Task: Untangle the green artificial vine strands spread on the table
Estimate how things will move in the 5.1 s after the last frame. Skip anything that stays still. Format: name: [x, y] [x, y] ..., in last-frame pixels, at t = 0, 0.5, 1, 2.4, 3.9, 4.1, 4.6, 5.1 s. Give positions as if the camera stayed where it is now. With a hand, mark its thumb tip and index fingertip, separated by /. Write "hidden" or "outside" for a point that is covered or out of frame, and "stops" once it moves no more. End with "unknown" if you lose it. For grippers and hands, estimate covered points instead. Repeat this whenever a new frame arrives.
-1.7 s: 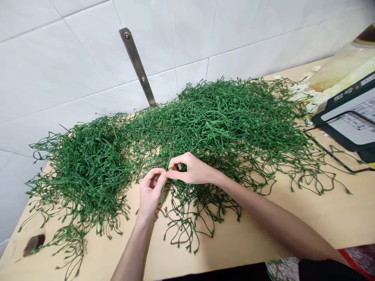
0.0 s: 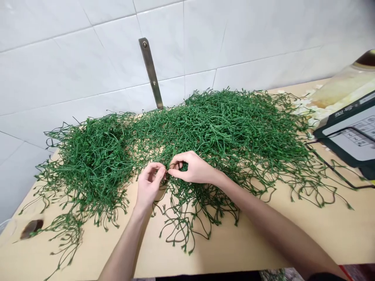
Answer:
left hand: [166, 169]/[165, 169] [162, 168]/[162, 173] [166, 170]/[163, 183] [162, 168]/[166, 169] [166, 176]/[166, 171] [167, 177]/[167, 175] [173, 175]/[168, 172] [172, 175]/[166, 176]
right hand: [170, 172]/[172, 175] [163, 174]/[167, 179] [167, 177]/[172, 180] [162, 176]/[163, 179] [166, 178]/[165, 177] [167, 181]/[167, 178] [169, 177]/[175, 183] [170, 180]/[173, 185]

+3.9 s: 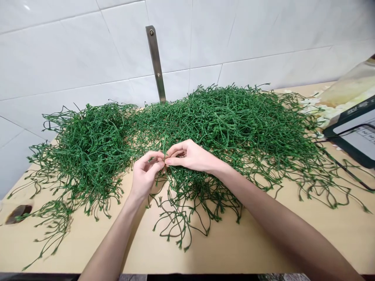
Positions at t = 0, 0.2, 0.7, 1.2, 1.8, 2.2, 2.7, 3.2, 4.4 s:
green artificial vine sprig: [164, 158] [164, 159] [169, 160] [166, 159] [166, 158] [166, 158] [164, 157] [162, 158] [170, 150]
left hand: [164, 163]/[165, 158] [165, 164]/[166, 161] [172, 160]/[167, 159] [170, 161]/[164, 163] [173, 162]/[168, 165] [170, 159]/[165, 162] [168, 159]/[163, 161] [167, 159]/[162, 163] [174, 165]/[172, 162]
right hand: [164, 164]/[163, 163] [164, 167]/[166, 166] [167, 164]/[173, 171] [168, 167]/[171, 173] [168, 165]/[181, 168] [174, 165]/[177, 172] [161, 174]/[171, 172] [167, 165]/[172, 172] [169, 146]/[171, 154]

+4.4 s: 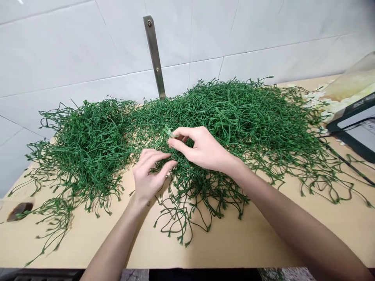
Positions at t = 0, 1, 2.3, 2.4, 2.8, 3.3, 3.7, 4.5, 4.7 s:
green artificial vine sprig: [169, 147] [162, 150] [167, 158] [167, 158] [163, 157] [162, 153] [164, 156] [165, 159] [166, 158]
left hand: [174, 162]/[172, 159] [158, 152]/[162, 151] [166, 159]/[168, 168] [165, 157]/[166, 168] [164, 151]/[162, 162] [165, 152]/[159, 155] [168, 154]/[162, 157] [168, 156]/[164, 158] [168, 157]/[165, 158]
right hand: [169, 142]/[171, 150] [170, 149]/[171, 156] [171, 161]/[177, 165] [171, 160]/[178, 164] [174, 150]/[173, 158] [168, 145]/[167, 154] [164, 162]/[169, 159] [164, 164]/[170, 168] [165, 161]/[171, 168]

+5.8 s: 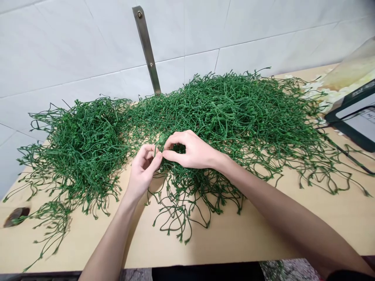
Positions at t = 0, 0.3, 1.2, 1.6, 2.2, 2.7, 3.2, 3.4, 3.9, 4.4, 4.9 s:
green artificial vine sprig: [158, 155] [157, 155] [159, 156] [164, 157] [166, 157] [164, 156] [159, 155] [160, 154] [160, 155] [165, 158] [163, 156]
left hand: [161, 154]/[158, 155] [160, 153]/[159, 155] [161, 151]/[158, 153] [162, 156]/[165, 164] [163, 159]/[167, 169] [161, 155]/[161, 169] [157, 153]/[160, 157] [157, 153]/[160, 156] [158, 152]/[160, 158] [163, 157]/[167, 165] [163, 153]/[163, 165]
right hand: [165, 153]/[165, 159] [161, 161]/[163, 162] [162, 157]/[162, 157] [166, 160]/[173, 164] [168, 163]/[176, 165] [168, 160]/[171, 166] [158, 159]/[162, 160] [159, 161]/[163, 160] [162, 157]/[167, 160] [168, 161]/[180, 164] [167, 160]/[177, 163]

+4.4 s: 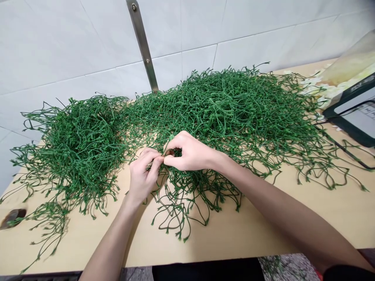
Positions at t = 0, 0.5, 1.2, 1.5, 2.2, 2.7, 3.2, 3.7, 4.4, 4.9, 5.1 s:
green artificial vine sprig: [163, 156] [160, 155] [157, 158] [157, 158] [155, 155] [159, 158] [157, 160] [156, 163] [162, 160] stops
left hand: [161, 155]/[165, 164] [161, 151]/[161, 164] [159, 150]/[154, 167] [161, 152]/[157, 166] [158, 149]/[153, 165] [157, 151]/[161, 162] [158, 155]/[163, 161] [157, 153]/[159, 167] [163, 155]/[166, 165] [165, 155]/[166, 165] [169, 159]/[165, 171]
right hand: [165, 159]/[178, 162] [165, 158]/[175, 162] [165, 157]/[167, 168] [165, 157]/[167, 169] [160, 157]/[165, 163] [164, 155]/[167, 160] [158, 156]/[165, 158] [160, 164]/[169, 167] [165, 155]/[169, 166] [164, 154]/[170, 163] [164, 155]/[172, 164]

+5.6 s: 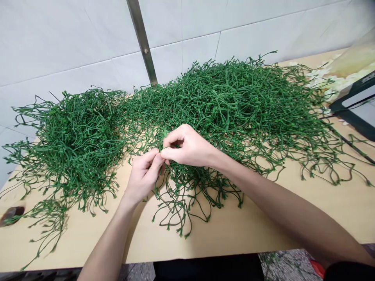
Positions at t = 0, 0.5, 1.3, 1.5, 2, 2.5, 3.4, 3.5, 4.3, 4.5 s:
green artificial vine sprig: [162, 155] [149, 153] [144, 146] [143, 146] [151, 150] [157, 146] [162, 153] [161, 151] [157, 152] [156, 150]
left hand: [168, 153]/[164, 170] [150, 145]/[156, 158] [148, 141]/[148, 146] [147, 141]/[147, 145] [154, 148]/[153, 147] [155, 149]/[158, 143] [160, 152]/[159, 164] [159, 152]/[159, 165] [154, 147]/[157, 162] [150, 145]/[154, 160]
right hand: [163, 153]/[174, 162] [169, 148]/[160, 156] [168, 141]/[162, 138] [171, 130]/[165, 128] [156, 156]/[159, 158] [154, 145]/[160, 149] [163, 156]/[175, 160] [161, 156]/[172, 162] [162, 155]/[168, 162] [162, 154]/[163, 164]

